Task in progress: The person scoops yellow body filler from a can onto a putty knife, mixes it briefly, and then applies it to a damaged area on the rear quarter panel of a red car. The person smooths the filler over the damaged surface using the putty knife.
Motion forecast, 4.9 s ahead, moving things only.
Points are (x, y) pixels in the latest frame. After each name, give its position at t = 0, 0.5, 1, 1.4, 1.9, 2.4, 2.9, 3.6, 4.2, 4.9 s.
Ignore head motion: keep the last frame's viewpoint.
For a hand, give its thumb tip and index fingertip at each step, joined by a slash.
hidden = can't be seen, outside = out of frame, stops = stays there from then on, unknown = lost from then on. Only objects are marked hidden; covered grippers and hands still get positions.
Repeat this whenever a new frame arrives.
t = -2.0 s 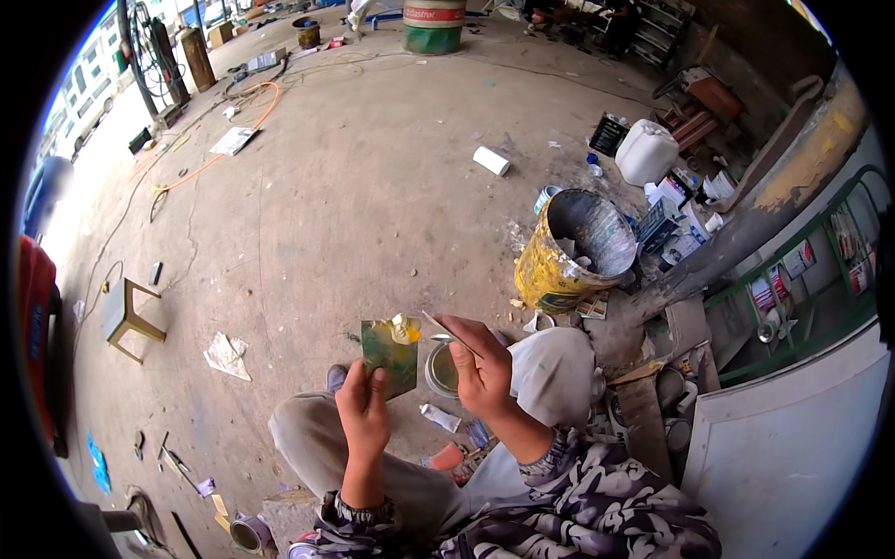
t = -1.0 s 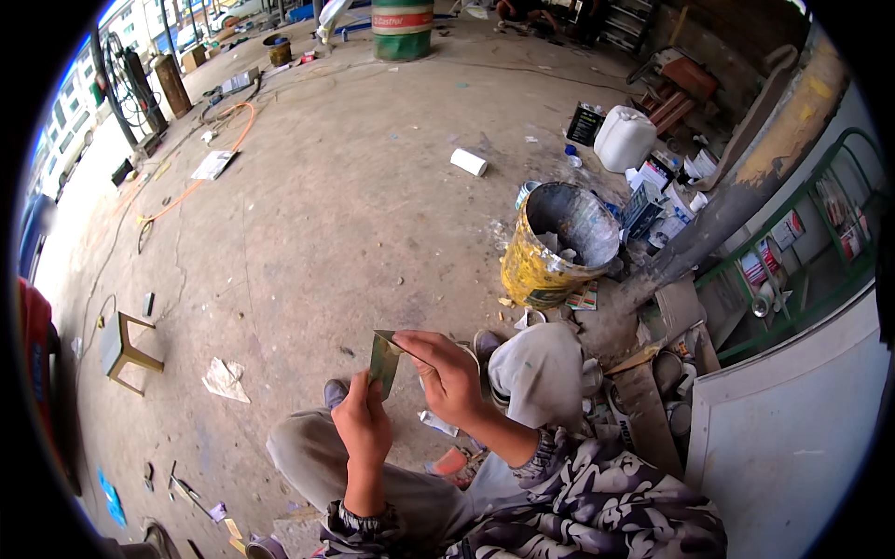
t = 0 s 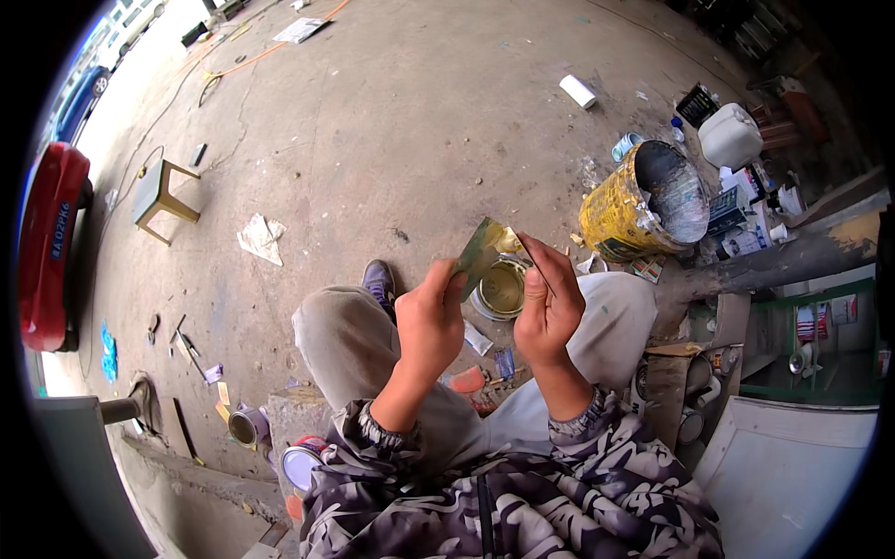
green plastic filler spreader: (478, 256) (469, 244) (466, 253) (454, 256) (440, 251) (440, 273) (456, 284) (444, 274) (472, 281) (461, 260)
pale green stained filler spreader: (529, 260) (493, 265) (517, 255) (485, 261) (475, 276) (561, 224) (548, 228) (562, 216) (536, 251) (527, 251)
left hand: (459, 276)/(459, 268) (446, 276)/(450, 258) (443, 278)/(448, 258) (430, 282)/(437, 266) (418, 270)/(423, 258) (422, 282)/(429, 260) (440, 287)/(449, 273) (433, 280)/(443, 259) (461, 282)/(464, 282) (448, 271)/(451, 270)
right hand: (531, 269)/(528, 239) (503, 276)/(491, 255) (522, 265)/(514, 239) (496, 276)/(486, 250) (490, 288)/(480, 265) (581, 229)/(580, 190) (579, 234)/(564, 193) (598, 213)/(587, 180) (542, 264)/(521, 227) (532, 259)/(524, 237)

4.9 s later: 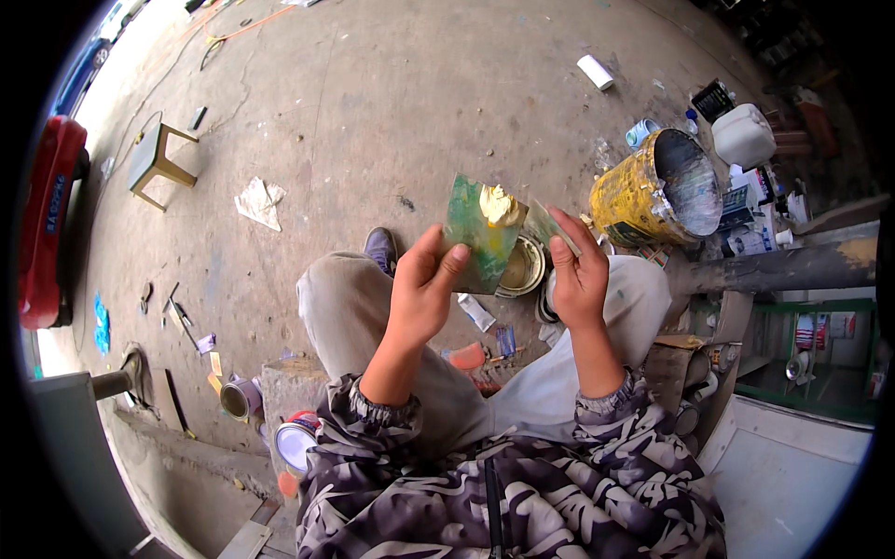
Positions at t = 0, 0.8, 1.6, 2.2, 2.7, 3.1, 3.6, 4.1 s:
green plastic filler spreader: (481, 235) (477, 217) (480, 221) (493, 247) (475, 218) (473, 215) (477, 219) (480, 246)
pale green stained filler spreader: (551, 231) (515, 235) (502, 251) (549, 250) (494, 246) (501, 235) (511, 241) (562, 216)
left hand: (467, 246)/(469, 244) (461, 246)/(458, 237) (454, 247)/(457, 234) (473, 253)/(475, 258) (454, 244)/(455, 241) (452, 245)/(453, 235) (455, 250)/(456, 234) (455, 254)/(459, 258)
right hand: (556, 240)/(549, 215) (521, 246)/(516, 220) (514, 260)/(505, 239) (545, 253)/(533, 223) (505, 257)/(495, 235) (511, 250)/(501, 225) (518, 250)/(507, 227) (577, 231)/(567, 188)

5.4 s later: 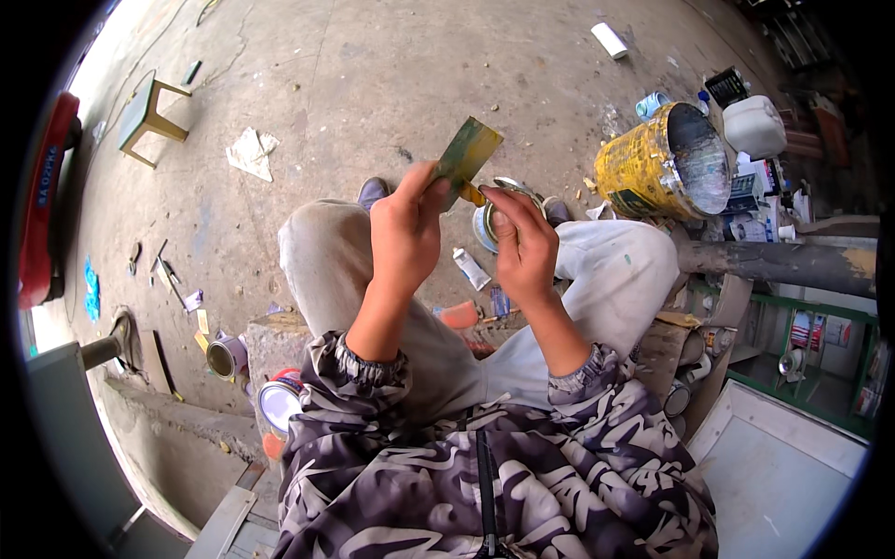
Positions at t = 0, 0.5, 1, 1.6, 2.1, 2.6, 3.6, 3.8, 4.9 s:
green plastic filler spreader: (466, 158) (480, 163) (490, 192) (474, 164) (477, 167) (476, 168) (483, 164) (470, 162) (464, 181)
pale green stained filler spreader: (487, 200) (503, 192) (561, 179) (484, 195) (490, 193) (488, 203) (496, 194) (499, 199) (587, 168)
left hand: (443, 185)/(443, 174) (449, 194)/(454, 176) (463, 196)/(459, 207) (453, 188)/(450, 184) (451, 194)/(451, 184) (450, 196)/(452, 175) (460, 193)/(457, 187) (449, 191)/(448, 182) (439, 188)/(447, 191)
right hand: (505, 209)/(494, 187) (511, 207)/(499, 180) (559, 187)/(548, 152) (497, 205)/(489, 179) (503, 208)/(494, 184) (502, 215)/(495, 191) (507, 207)/(498, 182) (517, 210)/(510, 186) (611, 183)/(607, 143)

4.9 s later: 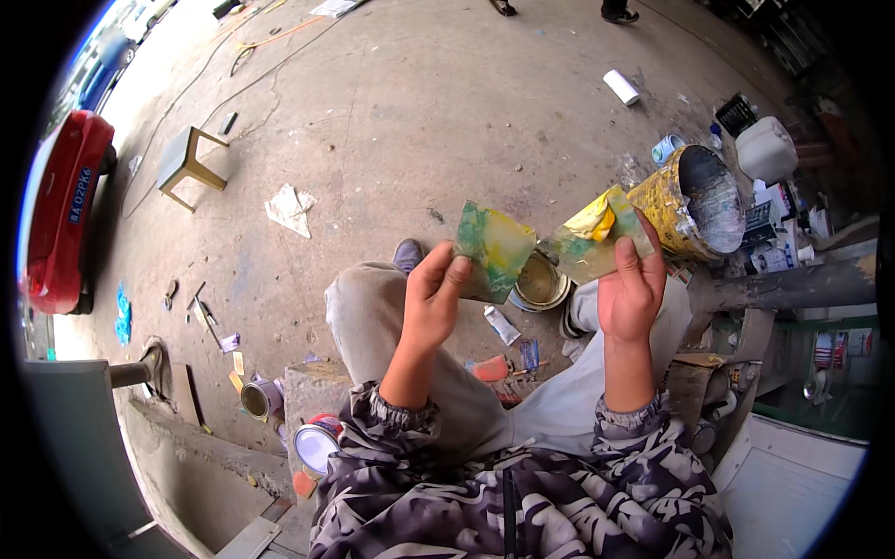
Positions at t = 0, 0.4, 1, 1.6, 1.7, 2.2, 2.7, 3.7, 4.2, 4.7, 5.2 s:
green plastic filler spreader: (491, 252) (524, 264) (503, 243) (503, 258) (515, 265) (498, 237) (498, 237) (502, 247) (519, 270) (509, 244) (514, 243)
pale green stained filler spreader: (597, 235) (567, 268) (561, 266) (599, 243) (587, 253) (512, 263) (511, 262) (524, 265) (571, 270) (519, 268) (532, 278)
left hand: (470, 258)/(477, 260) (494, 264)/(493, 278) (477, 264)/(481, 253) (481, 260)/(483, 268) (490, 263)/(492, 275) (482, 261)/(482, 254) (478, 263)/(480, 250) (472, 268)/(478, 251) (494, 265)/(503, 272) (489, 263)/(489, 255) (491, 268)/(495, 254)
right hand: (619, 247)/(615, 209) (562, 264)/(557, 240) (557, 271)/(553, 248) (610, 255)/(602, 222) (592, 265)/(588, 227) (523, 273)/(520, 249) (524, 276)/(516, 255) (539, 277)/(530, 255) (560, 276)/(555, 247) (530, 280)/(524, 261) (533, 283)/(528, 263)

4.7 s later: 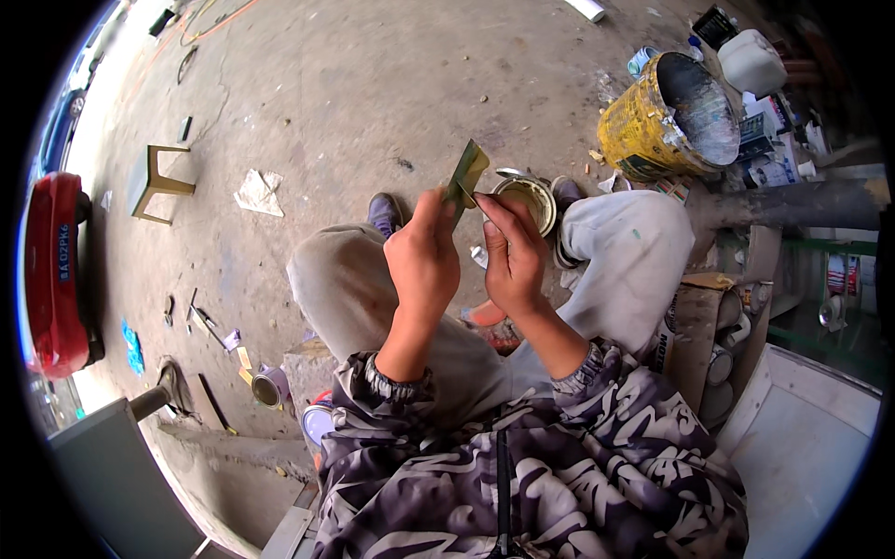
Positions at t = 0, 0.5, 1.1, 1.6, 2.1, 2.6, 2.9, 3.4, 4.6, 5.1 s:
green plastic filler spreader: (464, 179) (468, 177) (468, 183) (482, 208) (463, 180) (468, 181) (476, 207) (481, 179) (461, 165) (486, 195)
pale green stained filler spreader: (478, 204) (496, 213) (490, 207) (533, 213) (478, 206) (484, 214) (573, 171) (530, 189) (508, 206) (542, 208)
left hand: (445, 205)/(444, 196) (447, 210)/(448, 193) (440, 211)/(442, 194) (448, 211)/(457, 220) (443, 207)/(443, 197) (442, 209)/(442, 194) (440, 210)/(444, 223) (463, 206)/(456, 207) (441, 198)/(439, 191) (452, 206)/(452, 226)
right hand: (494, 216)/(482, 195) (498, 219)/(489, 197) (512, 218)/(500, 195) (534, 213)/(525, 187) (494, 221)/(483, 199) (500, 225)/(488, 202) (590, 181)/(572, 136) (530, 205)/(528, 171) (521, 209)/(517, 182) (534, 211)/(526, 191)

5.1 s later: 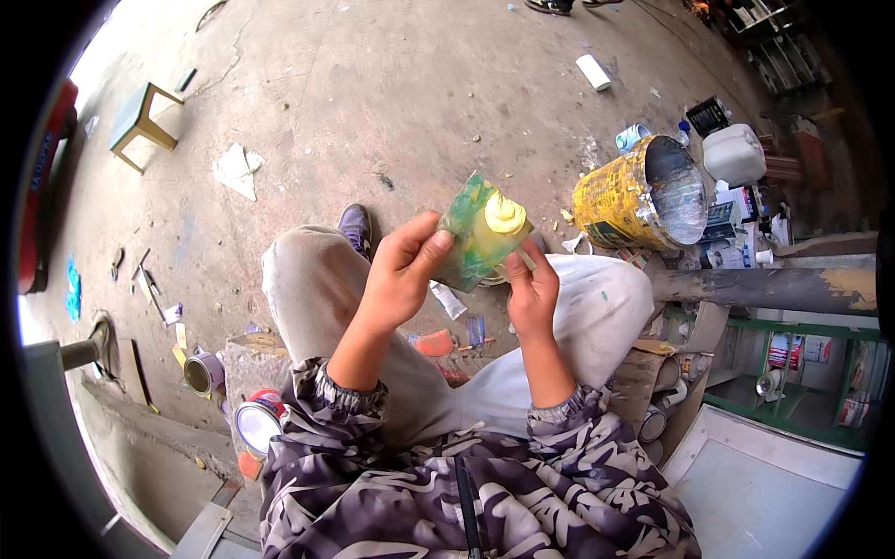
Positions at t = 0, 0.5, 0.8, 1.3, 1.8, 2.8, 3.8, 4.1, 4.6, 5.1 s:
green plastic filler spreader: (481, 231) (461, 207) (473, 213) (484, 243) (468, 210) (460, 210) (449, 208) (457, 210) (460, 212) (463, 247)
pale green stained filler spreader: (523, 253) (471, 243) (484, 239) (545, 237) (475, 233) (473, 246) (474, 238) (471, 240) (475, 241) (520, 258)
left hand: (448, 234)/(441, 253) (441, 227)/(442, 215) (452, 239)/(456, 222) (450, 239)/(444, 256) (443, 230)/(445, 223) (424, 228)/(431, 214) (422, 224)/(429, 209) (429, 233)/(439, 216) (425, 238)/(435, 217) (434, 236)/(435, 251)
right hand: (516, 254)/(512, 235) (491, 256)/(486, 235) (494, 253)/(492, 228) (554, 254)/(544, 216) (489, 254)/(485, 228) (488, 262)/(481, 238) (484, 257)/(480, 232) (479, 258)/(476, 232) (486, 260)/(480, 234) (510, 263)/(500, 235)

